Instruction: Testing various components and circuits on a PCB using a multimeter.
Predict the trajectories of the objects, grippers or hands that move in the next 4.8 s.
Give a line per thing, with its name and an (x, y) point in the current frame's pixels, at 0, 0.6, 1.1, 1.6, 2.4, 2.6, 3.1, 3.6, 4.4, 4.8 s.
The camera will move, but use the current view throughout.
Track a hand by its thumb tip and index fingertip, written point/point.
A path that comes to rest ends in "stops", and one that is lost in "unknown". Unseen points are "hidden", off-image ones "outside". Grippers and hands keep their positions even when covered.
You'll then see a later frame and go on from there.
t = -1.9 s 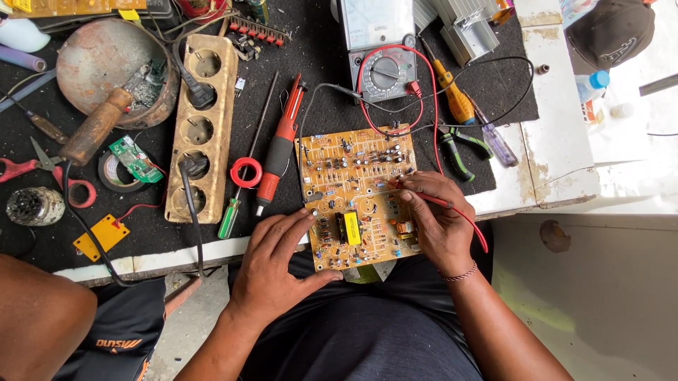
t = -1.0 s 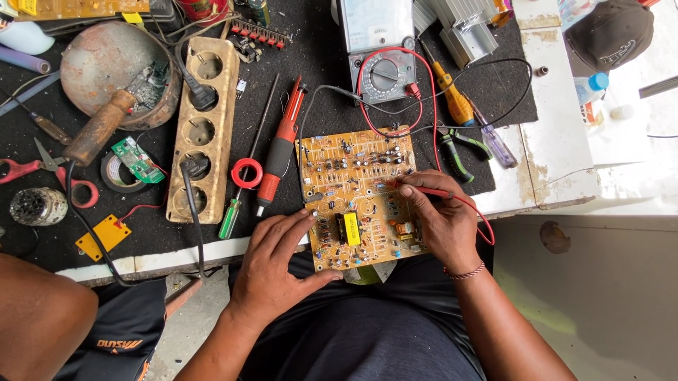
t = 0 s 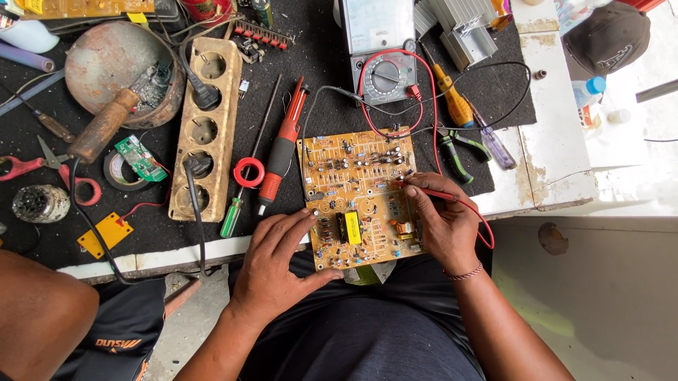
red multimeter probe: (430, 192) (430, 193) (430, 192) (432, 193) (429, 192) (429, 191) (428, 192) (428, 193) (429, 192) (388, 202)
left hand: (341, 272)/(314, 217) (342, 272)/(315, 217) (341, 272)/(315, 217) (348, 318)/(335, 281) (323, 152)/(314, 143) (315, 156)/(307, 150) (311, 173)/(302, 171) unknown
right hand: (411, 189)/(413, 184) (415, 189)/(413, 186) (414, 191)/(413, 185) (413, 190)/(414, 183) (411, 189)/(413, 185) (411, 187)/(412, 183) (412, 188)/(413, 184) (411, 189)/(413, 184) (413, 192)/(414, 186) (375, 206)/(371, 190)

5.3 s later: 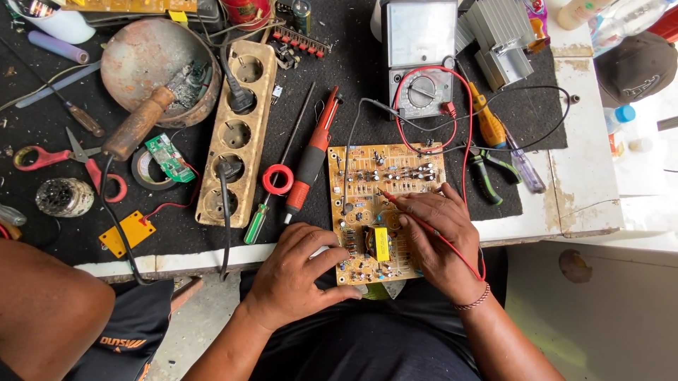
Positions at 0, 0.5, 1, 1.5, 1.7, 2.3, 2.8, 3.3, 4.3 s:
tan circuit board with yellow transformer: (389, 214) (389, 214) (388, 214) (388, 214) (389, 214) (388, 214) (379, 213) (373, 214) (381, 212)
red multimeter probe: (410, 214) (404, 212) (405, 212) (409, 214) (409, 214) (409, 212) (422, 213) (441, 224) (432, 222)
left hand: (365, 293)/(348, 256) (361, 291)/(347, 254) (363, 291)/(347, 256) (361, 290)/(346, 255) (362, 290)/(346, 255) (364, 290)/(349, 255) (364, 291)/(347, 256) (362, 294)/(352, 239) (368, 290)/(362, 233)
right hand: (402, 220)/(397, 204) (397, 220)/(391, 200) (398, 218)/(388, 198) (401, 219)/(395, 205) (401, 219)/(394, 205) (401, 217)/(393, 204) (413, 217)/(406, 204) (435, 233)/(424, 212) (424, 237)/(417, 212)

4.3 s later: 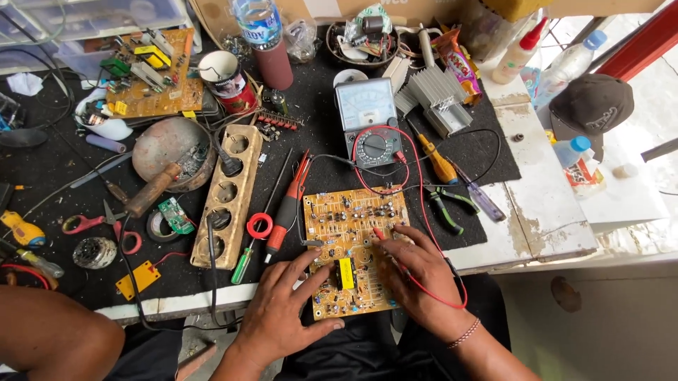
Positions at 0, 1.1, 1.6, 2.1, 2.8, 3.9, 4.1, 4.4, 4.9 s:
red multimeter probe: (389, 251) (373, 237) (375, 264) stops
left hand: (342, 323)/(331, 268) (340, 310)/(329, 268) (321, 290)/(322, 256) (310, 267)/(317, 251) (313, 264)/(316, 250) (299, 260)/(309, 249) (308, 261)/(313, 249) (313, 259)/(315, 250) (314, 258)/(316, 250)
right hand: (383, 265)/(374, 243) (362, 247)/(356, 236) (363, 272)/(356, 263) stops

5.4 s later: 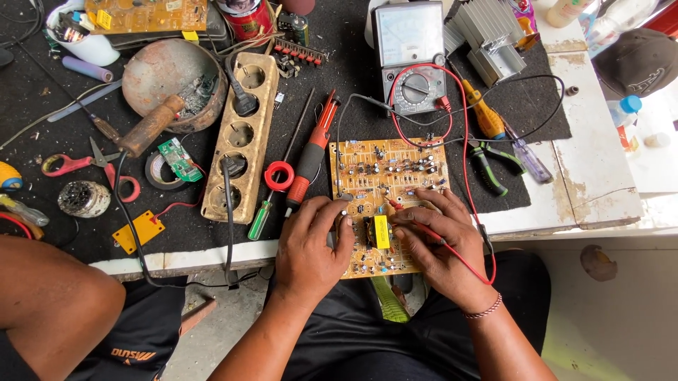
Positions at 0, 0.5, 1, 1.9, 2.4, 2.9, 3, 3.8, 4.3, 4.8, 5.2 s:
tan circuit board with yellow transformer: (391, 207) (391, 208) (394, 207) (404, 210) (421, 212) (444, 211) (451, 210) (468, 203) stops
red multimeter probe: (415, 222) (453, 220) (458, 221) (494, 229) (504, 244) (526, 243) (538, 242) (577, 237) stops
black multimeter probe: (338, 179) (338, 179) (338, 179) (353, 174) (371, 170) (385, 176) (395, 173) (445, 164) stops
left hand: (350, 216)/(350, 202) (348, 220)/(347, 203) (370, 257)/(346, 231) (368, 275)/(346, 227) (419, 276)/(366, 206) (395, 241)/(382, 215) (401, 236)/(389, 215) (445, 230)/(427, 211) (448, 229)/(430, 211) (445, 229)/(429, 211) (442, 232)/(427, 209)
right hand: (395, 230)/(396, 217) (428, 238)/(436, 212) (433, 239)/(439, 208) (473, 242)/(478, 213) (440, 278)/(487, 248) (479, 270)/(508, 244) (491, 268)/(521, 242) (535, 252)/(569, 228) (539, 252)/(572, 229) (538, 250)/(571, 229) (533, 254)/(567, 231)

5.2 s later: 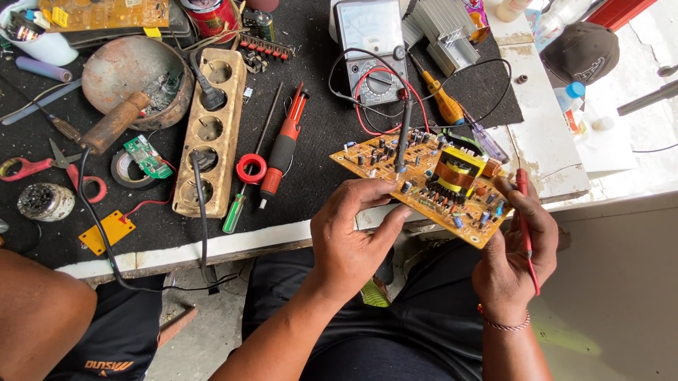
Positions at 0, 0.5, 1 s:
tan circuit board with yellow transformer: (427, 182) (399, 193) (377, 186)
red multimeter probe: (524, 205) (459, 224) (474, 211)
black multimeter probe: (403, 143) (340, 168) (381, 173)
left hand: (407, 208)/(391, 186) (373, 226)/(368, 193) (383, 235)/(368, 185)
right hand: (489, 223)/(516, 199) (420, 254)/(444, 229) (441, 239)/(456, 212)

